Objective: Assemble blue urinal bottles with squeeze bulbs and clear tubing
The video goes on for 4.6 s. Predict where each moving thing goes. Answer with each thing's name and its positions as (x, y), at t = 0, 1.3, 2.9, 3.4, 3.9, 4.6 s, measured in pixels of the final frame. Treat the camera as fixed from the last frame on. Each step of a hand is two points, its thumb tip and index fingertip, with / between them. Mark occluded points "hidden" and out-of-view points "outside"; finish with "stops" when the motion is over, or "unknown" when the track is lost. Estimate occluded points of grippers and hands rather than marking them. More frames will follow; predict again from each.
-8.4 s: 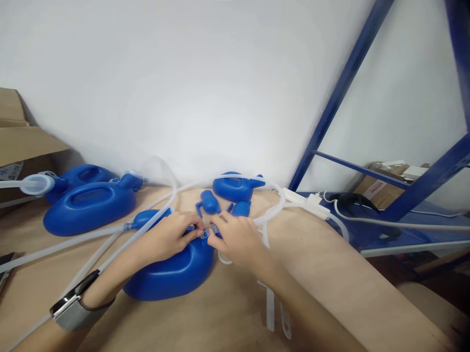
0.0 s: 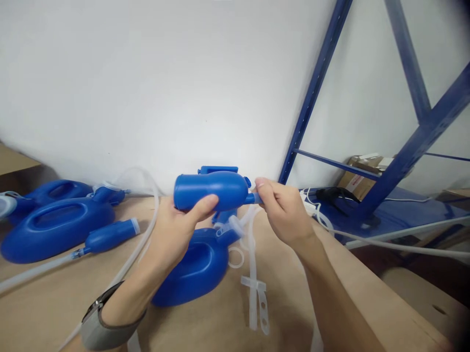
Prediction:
blue bulb-shaped receiver with handle: (211, 191) (219, 209) (247, 180) (233, 199) (227, 202) (224, 198)
long clear corrugated tube: (316, 332) (296, 294) (301, 311) (285, 348) (290, 338) (291, 334)
white plastic ring: (236, 257) (236, 257) (235, 259) (193, 204) (190, 205) (189, 199)
left hand: (218, 194)/(212, 196) (230, 240)/(212, 200) (225, 258)/(232, 259) (195, 209)/(202, 185) (198, 191)/(207, 197) (193, 183)/(195, 171)
right hand: (257, 179)/(264, 207) (242, 180)/(256, 208) (263, 182)/(277, 198) (249, 198)/(251, 205) (243, 200)/(245, 208) (241, 196)/(240, 204)

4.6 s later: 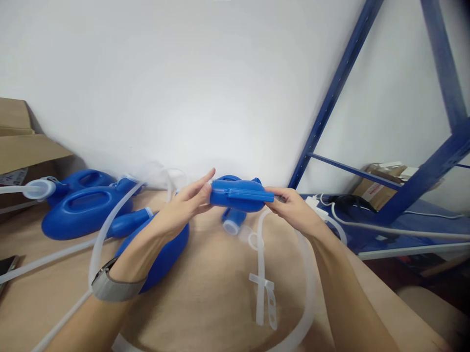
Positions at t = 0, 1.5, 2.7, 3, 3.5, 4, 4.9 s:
blue bulb-shaped receiver with handle: (239, 196) (244, 215) (238, 224) (258, 200) (283, 181) (266, 189) (248, 200)
long clear corrugated tube: (301, 328) (315, 320) (319, 319) (330, 319) outside outside outside
white plastic ring: (210, 194) (210, 209) (209, 221) (230, 191) (236, 185) (242, 179) (222, 195)
white plastic ring: hidden hidden hidden hidden hidden (233, 221) (205, 250)
clear cap with strap: (248, 237) (248, 237) (248, 237) (248, 237) (248, 237) (217, 213) (190, 187)
left hand: (213, 179)/(212, 168) (217, 229)/(224, 188) (207, 246)/(217, 199) (225, 198)/(229, 184) (239, 240)/(244, 241) (225, 205)/(223, 207) (198, 170)/(198, 175)
right hand: (256, 195)/(254, 203) (242, 238)/(241, 193) (239, 244)/(234, 206) (253, 219)/(253, 190) (273, 192)/(283, 168) (260, 200)/(259, 178) (243, 216)/(243, 192)

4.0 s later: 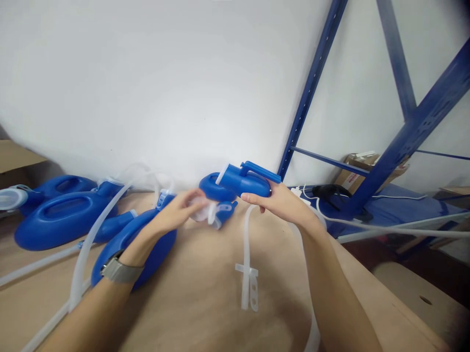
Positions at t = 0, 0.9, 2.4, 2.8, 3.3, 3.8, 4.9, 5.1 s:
blue bulb-shaped receiver with handle: (245, 182) (229, 194) (216, 204) (229, 199) (231, 200) (231, 203) (231, 198) (229, 198)
long clear corrugated tube: (313, 337) (301, 327) (295, 321) (288, 307) (296, 318) (94, 226) (288, 300) (283, 295)
white plastic ring: (222, 174) (204, 190) hidden hidden hidden hidden hidden hidden
white plastic ring: (211, 214) (181, 249) stops
clear cap with strap: (201, 209) (169, 185) (188, 202) (195, 196) (196, 201) (197, 206) (200, 198) (199, 196)
left hand: (209, 200)/(207, 203) (176, 168)/(178, 172) (189, 179)/(195, 168) (200, 198)/(201, 179) (197, 217)/(199, 184) (199, 225)/(205, 187) (202, 218)/(204, 179) (203, 214)/(204, 178)
right hand: (239, 193)/(240, 172) (223, 209)/(225, 186) (213, 227)/(216, 190) (225, 221)/(224, 181) (227, 225)/(225, 183) (228, 223)/(223, 191) (227, 218)/(227, 180) (228, 213)/(226, 179)

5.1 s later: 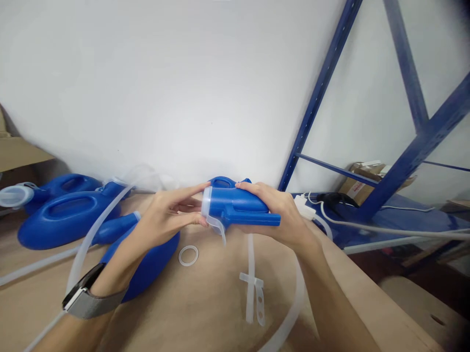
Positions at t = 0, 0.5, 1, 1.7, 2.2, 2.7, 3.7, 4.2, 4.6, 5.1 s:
blue bulb-shaped receiver with handle: (236, 205) (236, 206) (237, 209) (234, 207) (219, 211) (218, 215) (225, 219) (225, 218) (219, 219) (203, 207)
long clear corrugated tube: (294, 313) (273, 310) (270, 310) (294, 316) (291, 317) (290, 321) (289, 330) (288, 327) (291, 329) (245, 324)
clear cap with strap: (206, 202) (205, 199) (206, 201) (208, 205) (191, 208) (195, 206) (203, 202) (204, 207) (202, 216) (187, 205)
left hand: (210, 221)/(212, 183) (213, 215)/(213, 182) (214, 216)/(219, 190) (216, 227)/(216, 182) (213, 204)/(217, 197) (214, 203)/(218, 200) (219, 208)/(222, 208) (221, 212)/(225, 213) (215, 229)/(229, 205) (202, 210)/(195, 200)
right hand: (235, 221)/(234, 186) (237, 210)/(232, 187) (232, 221)/(231, 194) (226, 226)/(230, 193) (208, 238)/(219, 183) (220, 210)/(212, 198) (229, 215)/(228, 209) (230, 222)/(243, 218) (225, 211)/(232, 213) (230, 208)/(228, 200)

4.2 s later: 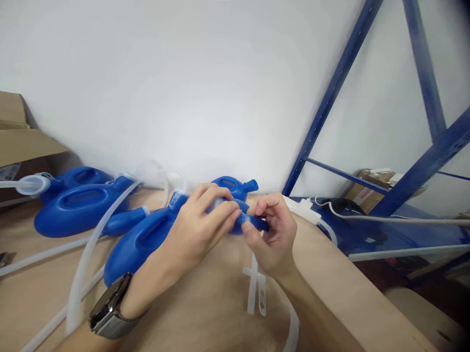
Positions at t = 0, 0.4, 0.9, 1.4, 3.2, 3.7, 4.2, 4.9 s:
blue bulb-shaped receiver with handle: (236, 217) (230, 218) (211, 205) (206, 210) (123, 186) (131, 197) stops
blue bulb-shaped receiver with handle: (232, 220) (232, 220) (232, 220) (232, 220) (232, 220) (235, 219) (240, 216) (242, 222)
long clear corrugated tube: (294, 328) (300, 334) (252, 324) hidden (155, 283) (140, 249) stops
white plastic ring: (197, 253) (197, 253) (197, 253) (197, 253) (197, 253) hidden hidden (208, 228)
clear cap with strap: (217, 205) (214, 213) (196, 203) (194, 204) hidden (115, 205) stops
clear tube with strap clip: (254, 268) (254, 268) (254, 268) (254, 268) (250, 227) (262, 214) stops
left hand: (234, 210)/(237, 211) (227, 227)/(240, 205) (210, 208)/(203, 198) (201, 218)/(197, 202) (136, 177)/(111, 164) unknown
right hand: (242, 221)/(257, 218) (236, 210)/(243, 212) (237, 208)/(235, 200) unknown

